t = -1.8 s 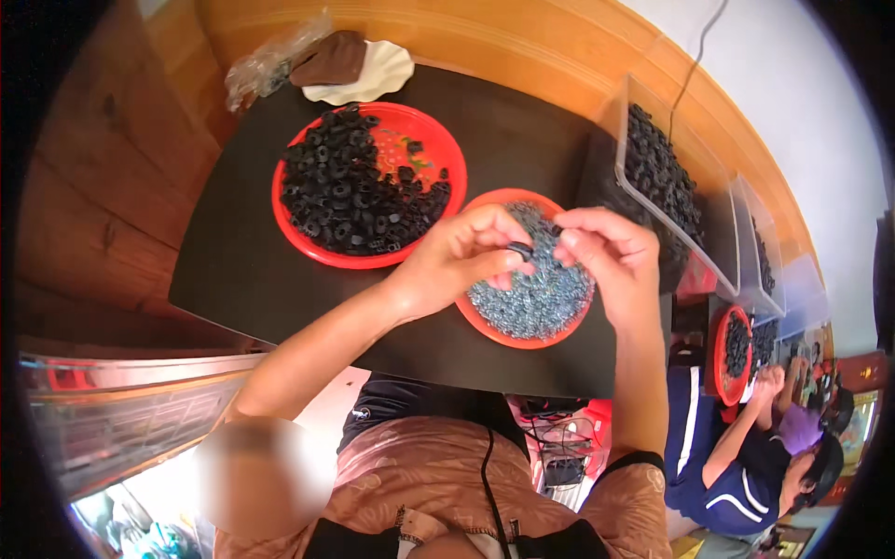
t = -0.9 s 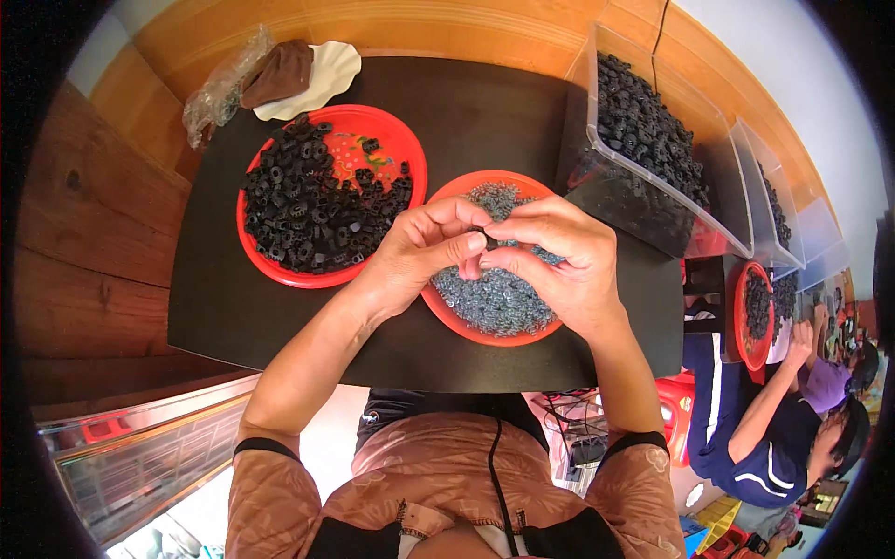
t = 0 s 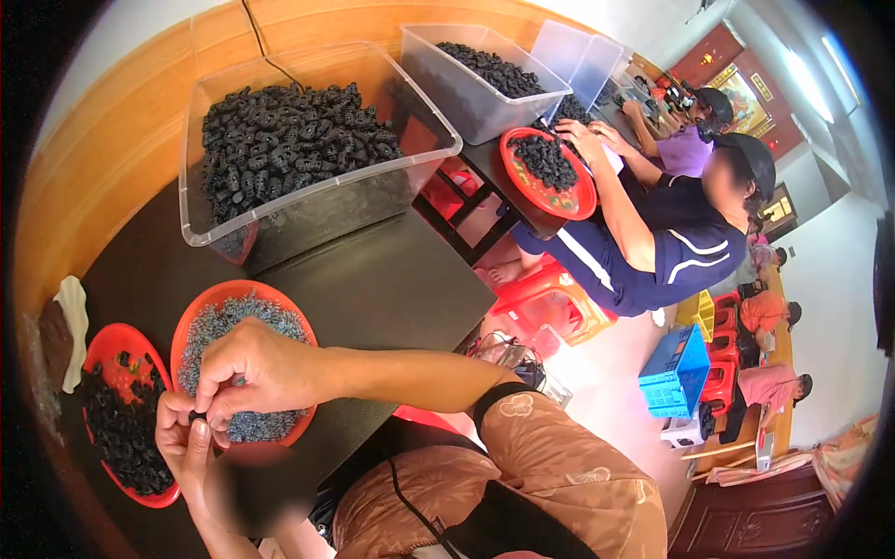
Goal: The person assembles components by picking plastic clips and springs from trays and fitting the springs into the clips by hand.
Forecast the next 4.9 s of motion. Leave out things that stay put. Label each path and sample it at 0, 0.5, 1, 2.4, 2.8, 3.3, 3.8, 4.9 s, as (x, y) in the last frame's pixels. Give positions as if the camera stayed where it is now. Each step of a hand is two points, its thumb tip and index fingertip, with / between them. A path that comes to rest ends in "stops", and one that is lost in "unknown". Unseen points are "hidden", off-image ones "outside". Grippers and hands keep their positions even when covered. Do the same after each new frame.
black plastic clip half: (197, 416) (193, 415) (196, 400) (218, 405) (241, 414) hidden hidden hidden
black plastic clip half: hidden hidden hidden (222, 397) (246, 409) hidden hidden hidden
left hand: (199, 416)/(194, 410) (191, 410)/(186, 409) (198, 415)/(172, 385) (222, 410)/(219, 401) (245, 422)/(235, 408) (220, 405)/(198, 383) (195, 403)/(199, 398) (157, 375)/(165, 364)
right hand: (221, 421)/(211, 409) (217, 416)/(207, 403) (210, 394)/(210, 391) (235, 397)/(232, 393) (255, 410)/(257, 401) (231, 201)/(208, 237) (132, 338)/(122, 328) (228, 330)/(223, 324)

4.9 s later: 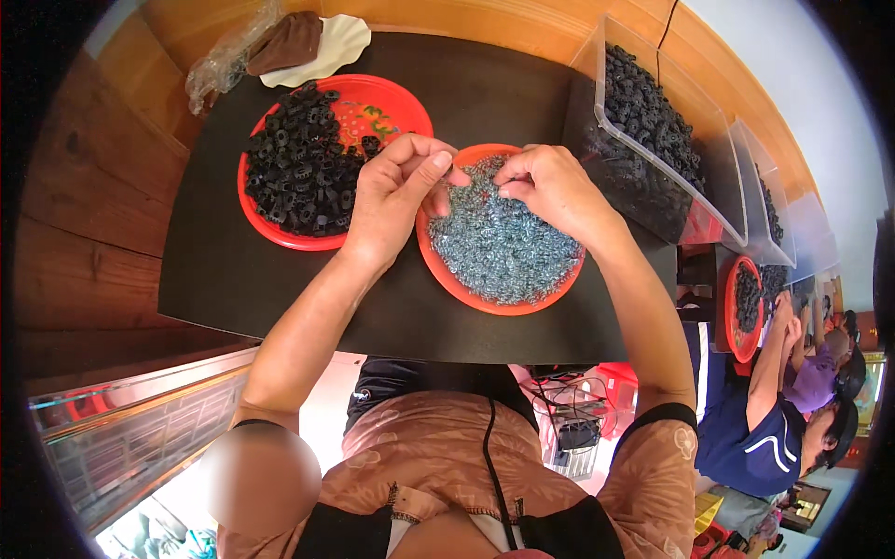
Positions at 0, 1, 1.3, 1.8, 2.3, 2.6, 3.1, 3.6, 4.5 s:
black plastic clip half: hidden (471, 188) (475, 191) (499, 239) (501, 246) (496, 238) (484, 199) (475, 190) (485, 212)
black plastic clip half: hidden hidden hidden hidden hidden hidden hidden (496, 193) (495, 214)
left hand: (444, 155)/(453, 156) (467, 192)/(470, 181) (469, 196)/(468, 186) (495, 238)/(497, 232) (503, 248)/(505, 244) (496, 239)/(498, 234) (477, 204)/(490, 192) (473, 196)/(473, 184) (473, 218)/(475, 208)
right hand: (507, 191)/(505, 183) (509, 196)/(512, 170) (495, 200)/(503, 171) (453, 141)/(452, 136) (413, 129)/(420, 127) (399, 131)/(406, 132) (410, 112)/(410, 111) (504, 201)/(498, 168) (503, 219)/(500, 199)

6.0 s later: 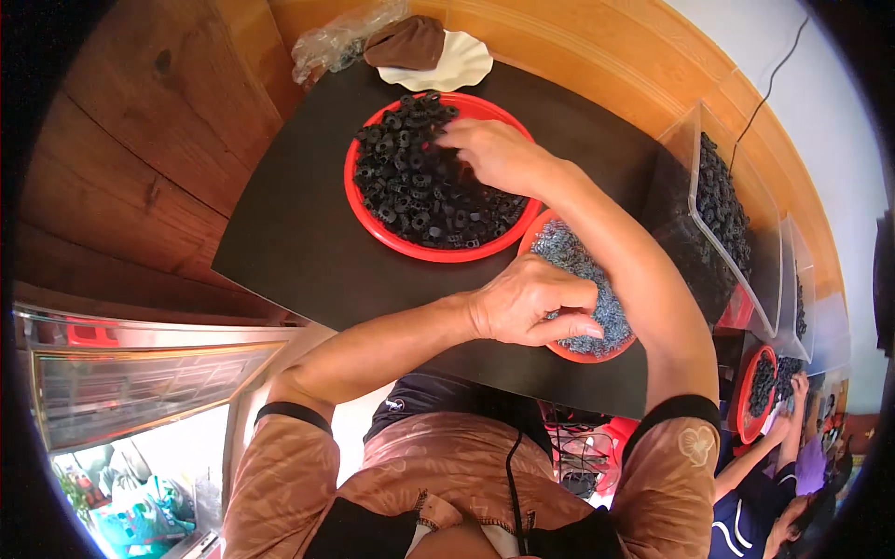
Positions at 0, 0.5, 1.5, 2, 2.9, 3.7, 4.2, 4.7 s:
black plastic clip half: hidden hidden hidden hidden (578, 189) (558, 203) (579, 254) (579, 250)
small metal spring: hidden hidden hidden hidden hidden (581, 249) (607, 258) (592, 254)
left hand: (595, 335)/(573, 316) (598, 336)/(571, 318) (565, 223)/(560, 234) (478, 144)/(472, 128) (578, 199)/(584, 184) (559, 214)/(569, 201) (575, 262)/(584, 252) (578, 258)/(583, 247)
right hand: (470, 156)/(451, 145) (501, 158)/(504, 153) (502, 157)/(507, 149) (529, 150)/(534, 146) (600, 242)/(606, 236) (587, 256)/(594, 249) (612, 267)/(611, 263) (604, 261)/(608, 256)

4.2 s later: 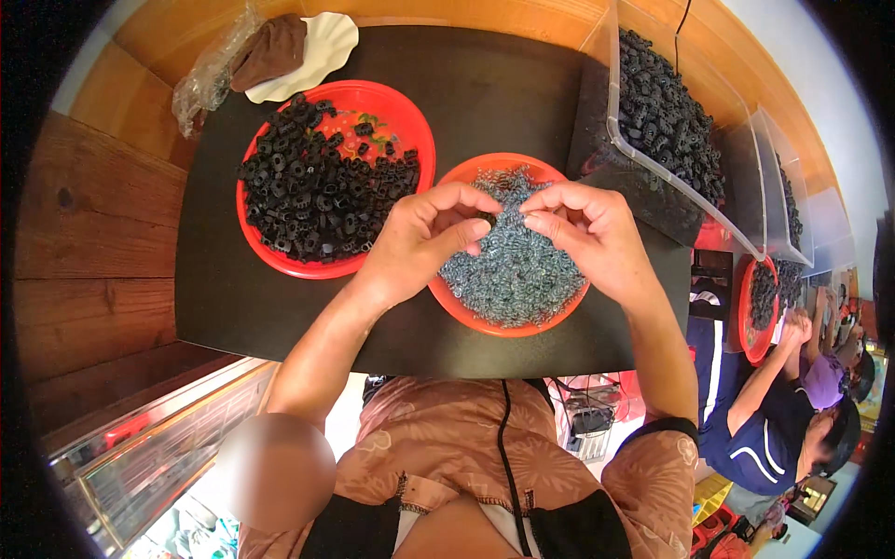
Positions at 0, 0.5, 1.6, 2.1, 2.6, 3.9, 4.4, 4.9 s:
black plastic clip half: (487, 219) (482, 217) (517, 270) (467, 196) (474, 209) (481, 214) (481, 218) (488, 226)
small metal spring: (522, 214) (496, 219) hidden hidden hidden hidden hidden hidden
black plastic clip half: hidden hidden hidden (467, 174) (482, 187) (495, 212) (494, 214) (497, 226)
left hand: (483, 230)/(493, 214) (481, 227)/(487, 211) (505, 275)/(523, 263) (456, 182)/(474, 177) (473, 201)/(480, 196) (476, 226)/(478, 210) (475, 225)/(477, 214) (488, 236)/(494, 216)
right hand: (530, 223)/(529, 218) (513, 223)/(517, 215) (400, 147)/(403, 138) (481, 179)/(476, 163) (496, 196)/(484, 185) (504, 221)/(498, 218) (510, 215)/(502, 219) (509, 218)/(516, 252)

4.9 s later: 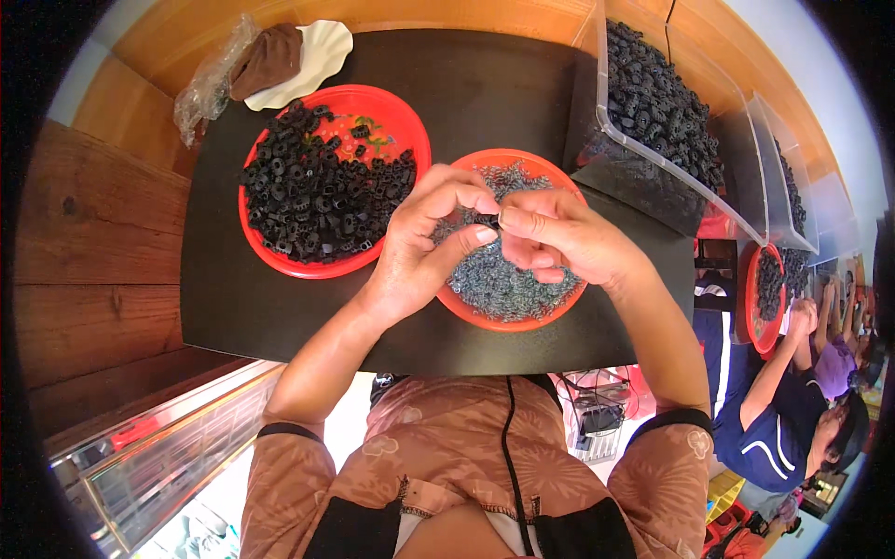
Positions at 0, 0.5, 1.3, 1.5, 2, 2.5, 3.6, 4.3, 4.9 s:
black plastic clip half: (359, 131) (359, 131) (359, 131) (370, 125) (431, 161) (444, 168) hidden hidden hidden
left hand: (487, 231)/(492, 211) (488, 239)/(493, 216) (496, 241)/(497, 237) (497, 245)/(496, 243) (424, 162)/(432, 136) (447, 177)/(456, 147) (481, 210)/(482, 203) (488, 219)/(485, 213) (491, 222)/(481, 242)
right hand: (506, 212)/(515, 246) (493, 209)/(524, 257) (381, 121)/(381, 113) (379, 126)/(378, 116) (450, 172)/(454, 159) (512, 214)/(504, 205) (519, 210)/(516, 197) (512, 214)/(519, 216) (520, 223)/(522, 213)

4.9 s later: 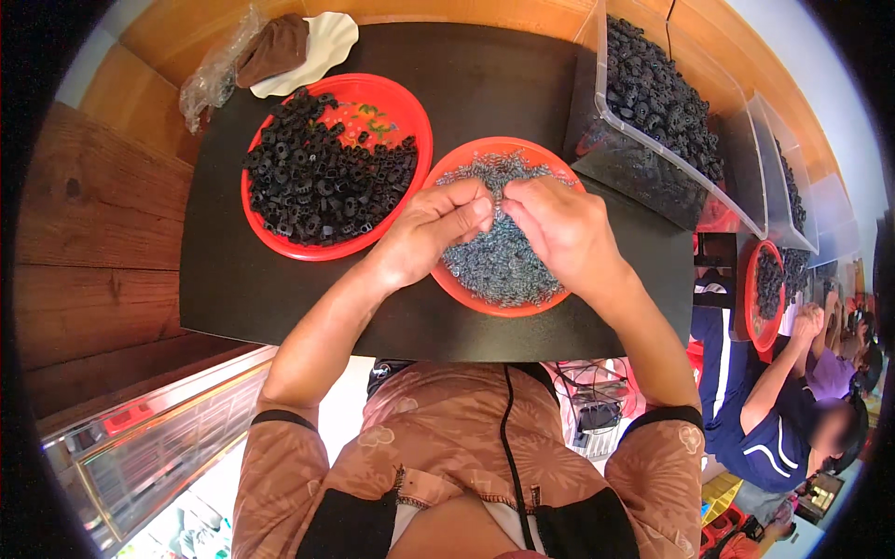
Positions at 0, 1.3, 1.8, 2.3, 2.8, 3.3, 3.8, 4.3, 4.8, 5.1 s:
black plastic clip half: hidden hidden (459, 191) (479, 198) (489, 214) (467, 180) (475, 181) (485, 195) (463, 177) (466, 211)
small metal spring: (498, 204) (499, 194) (533, 188) (508, 191) (480, 189) (491, 203) (492, 199) (493, 201) (484, 209) (477, 216)
left hand: (487, 206)/(478, 226) (473, 196)/(478, 202) (466, 191)/(480, 161) (472, 207)/(493, 183) (481, 218)/(496, 193) (467, 181)/(471, 172) (471, 186)/(470, 174) (483, 201)/(490, 189) (456, 182)/(477, 173) (447, 211)/(482, 199)
right hand: (516, 208)/(519, 197) (513, 204)/(518, 192) (542, 196)/(545, 187) (526, 198)/(530, 191) (505, 196)/(508, 191) (508, 217)/(513, 205) (502, 209)/(512, 199) (502, 205)/(510, 201) (469, 155)/(491, 160) (384, 123)/(380, 114)

